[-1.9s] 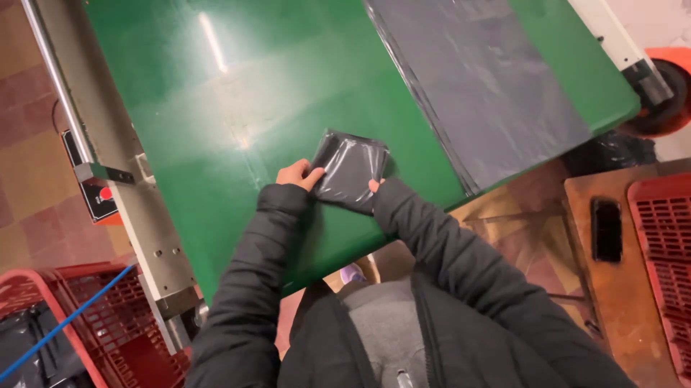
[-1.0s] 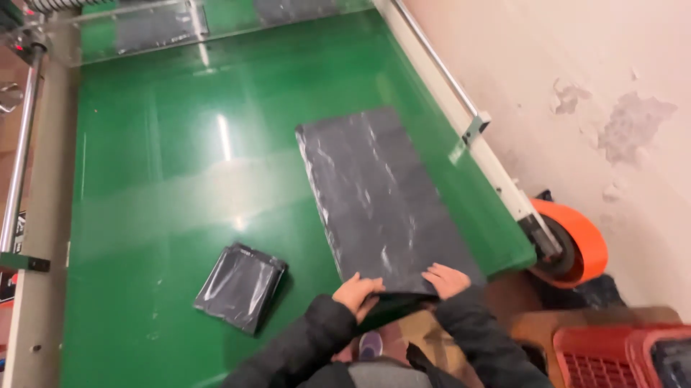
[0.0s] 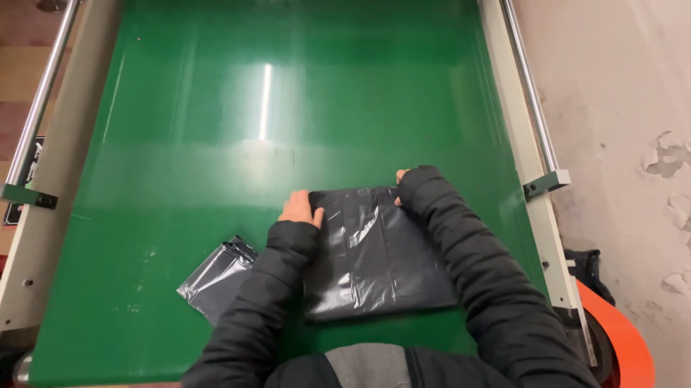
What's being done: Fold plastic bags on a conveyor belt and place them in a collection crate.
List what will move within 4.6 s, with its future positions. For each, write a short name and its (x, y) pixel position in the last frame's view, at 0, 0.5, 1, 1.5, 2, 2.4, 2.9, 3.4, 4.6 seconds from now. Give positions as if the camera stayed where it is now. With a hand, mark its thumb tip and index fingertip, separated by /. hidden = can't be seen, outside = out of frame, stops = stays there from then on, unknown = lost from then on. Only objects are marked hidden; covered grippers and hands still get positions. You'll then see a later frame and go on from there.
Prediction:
black plastic bag: (218, 280) (218, 280) (218, 280) (218, 280) (218, 280) (218, 280) (276, 304) outside hidden
black plastic bag: (373, 253) (375, 257) (385, 280) (401, 280) (424, 274) (422, 292) (313, 262) (117, 345) hidden
left hand: (324, 209)/(311, 197) (294, 220)/(333, 224) (346, 324)/(324, 288) (374, 335)/(376, 330) (402, 266)/(388, 256) (387, 306)/(381, 297) (274, 272)/(262, 262) outside outside/(106, 379)
right hand: (398, 203)/(403, 185) (426, 239)/(426, 234) (437, 308)/(432, 302) (380, 333)/(374, 317) (459, 315)/(471, 303) (410, 299)/(421, 270) (311, 283)/(330, 250) (92, 365)/(68, 344) (286, 358)/(294, 344)

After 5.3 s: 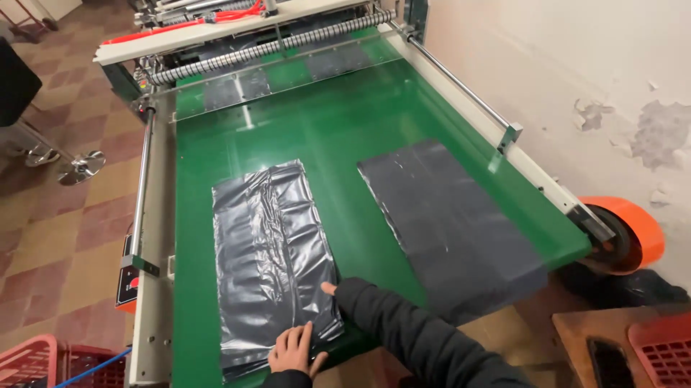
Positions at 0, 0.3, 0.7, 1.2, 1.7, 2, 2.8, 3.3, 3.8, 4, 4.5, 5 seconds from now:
black plastic bag: (272, 267) (259, 263) (284, 279) (273, 245) (270, 242) (265, 240) (295, 262) (331, 279) (317, 282) stops
black plastic bag: (451, 226) (451, 226) (451, 226) (451, 226) (451, 226) (451, 226) (451, 226) (451, 226) (451, 226) (443, 252) (440, 257) (409, 236)
left hand: (326, 355)/(310, 320) (299, 346)/(291, 324) outside/(230, 380) (219, 228)/(212, 223) (236, 228)/(229, 229) (267, 238)/(256, 230) (271, 317)/(268, 299) (303, 281)/(303, 290) (382, 337)/(386, 299) (432, 376)/(459, 343) (441, 348)/(458, 326) (373, 206)/(366, 204)
right hand: (323, 287)/(331, 302) (304, 316)/(323, 286) (357, 345)/(345, 328) (326, 201)/(318, 215) (293, 203)/(290, 186) (295, 212)/(296, 201) (334, 280)/(331, 275) (338, 311)/(332, 299) (491, 329)/(495, 328) (571, 328)/(570, 334) (543, 302)/(546, 276) (440, 168)/(433, 178)

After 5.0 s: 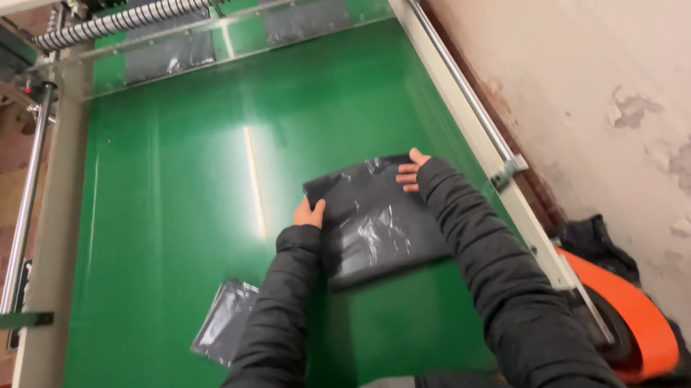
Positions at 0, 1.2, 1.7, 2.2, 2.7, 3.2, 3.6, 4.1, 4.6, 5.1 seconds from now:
black plastic bag: (225, 321) (225, 321) (225, 321) (225, 321) (225, 321) (271, 324) (272, 312) outside outside hidden
black plastic bag: (375, 219) (388, 237) (411, 255) (426, 245) (382, 240) (297, 284) (296, 271) (260, 289) outside hidden
left hand: (324, 200)/(318, 193) (341, 263)/(310, 245) (400, 293)/(395, 293) (398, 245)/(385, 241) (310, 305)/(301, 300) (243, 307)/(224, 299) (254, 295)/(233, 288) outside outside outside
right hand: (414, 150)/(406, 158) (437, 248)/(431, 247) (408, 317)/(391, 309) (441, 268)/(443, 268) (374, 266)/(377, 242) (290, 312)/(301, 283) (292, 310)/(304, 278) (229, 338)/(213, 311) outside outside

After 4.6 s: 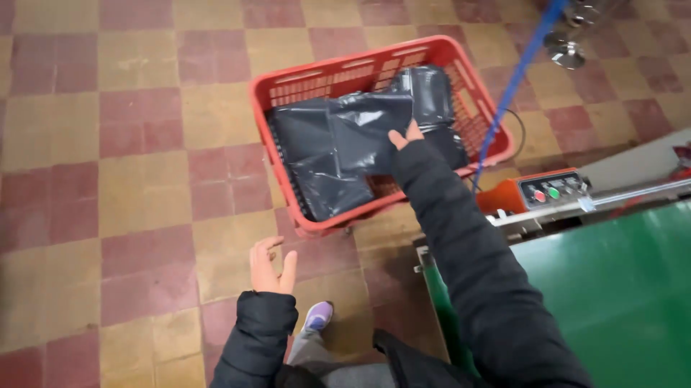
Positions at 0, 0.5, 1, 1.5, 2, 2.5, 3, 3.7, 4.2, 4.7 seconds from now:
black plastic bag: hidden hidden (622, 302) (622, 302) (570, 315) (534, 323) (537, 291) (551, 291) (529, 322) (519, 357)
left hand: (295, 254)/(282, 239) (298, 258)/(288, 243) (407, 331)/(423, 316) (450, 357)/(493, 346) (457, 343)/(468, 341) (416, 294)/(421, 292) (565, 231)/(565, 220) (562, 321)/(562, 310) (512, 243)/(502, 241) (465, 325)/(463, 320)
right hand: (391, 132)/(395, 111) (351, 111)/(360, 90) (443, 348)/(470, 341) (454, 370)/(509, 370) (459, 363)/(479, 355) outside (592, 330)/(595, 334) (593, 319)/(608, 318) (526, 377)/(531, 368) (469, 346)/(483, 334)

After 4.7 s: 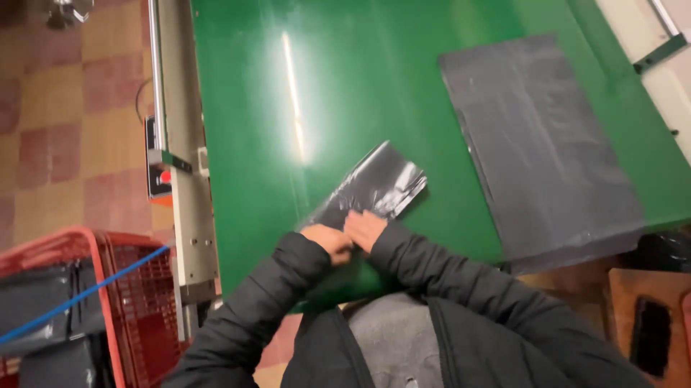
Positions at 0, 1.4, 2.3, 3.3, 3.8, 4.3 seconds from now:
black plastic bag: (537, 149) (540, 151) (493, 118) (520, 130) (559, 144) (571, 154)
left hand: (336, 243)/(334, 240) (549, 246)/(572, 235) (440, 78)/(428, 77) (460, 125)/(437, 119) (540, 193)/(538, 190) (562, 141)/(540, 140)
right hand: (358, 238)/(346, 225) (633, 238)/(614, 228) (533, 38)/(535, 14) (587, 141)/(587, 136) (542, 192)/(536, 174) (583, 184)/(583, 175)

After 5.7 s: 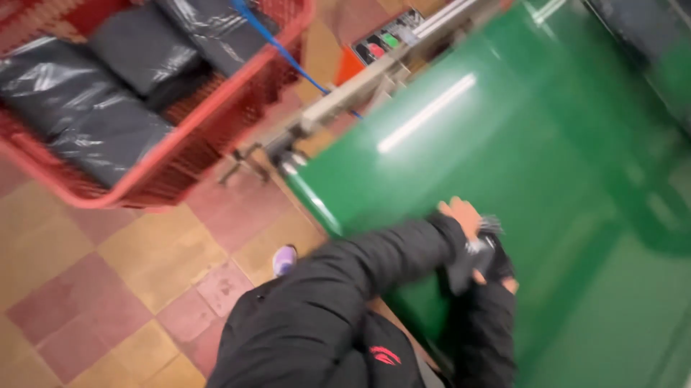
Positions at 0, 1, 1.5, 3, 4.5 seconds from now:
black plastic bag: (473, 259) (9, 106) (9, 106) hidden hidden
black plastic bag: (478, 254) (12, 104) (12, 104) hidden hidden
black plastic bag: hidden hidden outside (423, 200) (445, 190)
left hand: (473, 231)/(468, 220) (13, 166)/outside (134, 137)/(136, 120) (353, 281)/(375, 265) (433, 128)/(435, 114)
right hand: (473, 269)/(493, 247) (110, 97)/(123, 78) (192, 165)/(193, 156) (398, 266)/(400, 268) (474, 186)/(492, 177)

